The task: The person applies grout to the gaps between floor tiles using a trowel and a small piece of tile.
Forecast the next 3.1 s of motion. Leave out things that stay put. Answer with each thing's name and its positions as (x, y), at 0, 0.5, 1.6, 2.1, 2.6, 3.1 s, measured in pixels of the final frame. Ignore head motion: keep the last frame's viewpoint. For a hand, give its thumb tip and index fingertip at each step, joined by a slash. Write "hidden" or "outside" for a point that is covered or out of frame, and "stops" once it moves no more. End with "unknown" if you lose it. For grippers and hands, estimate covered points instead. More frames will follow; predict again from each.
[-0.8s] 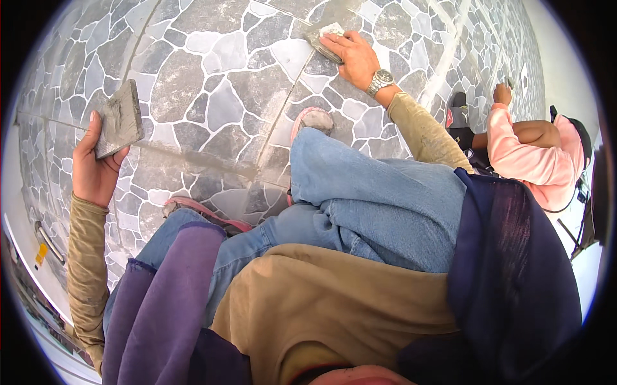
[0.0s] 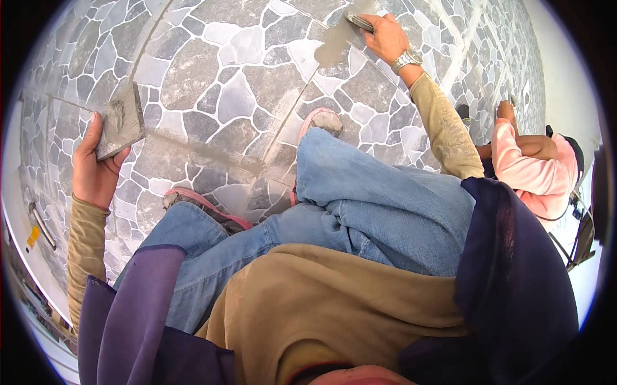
square gray tile piece with grout: (121, 120) hidden (127, 104) (118, 104) (109, 108) (118, 100)
small grout-covered spreader: (361, 22) (322, 82) (324, 68) outside outside outside
right hand: (365, 31)/(359, 16) (338, 91)/(321, 74) (333, 84)/(327, 65) (279, 2)/outside (184, 7)/outside outside

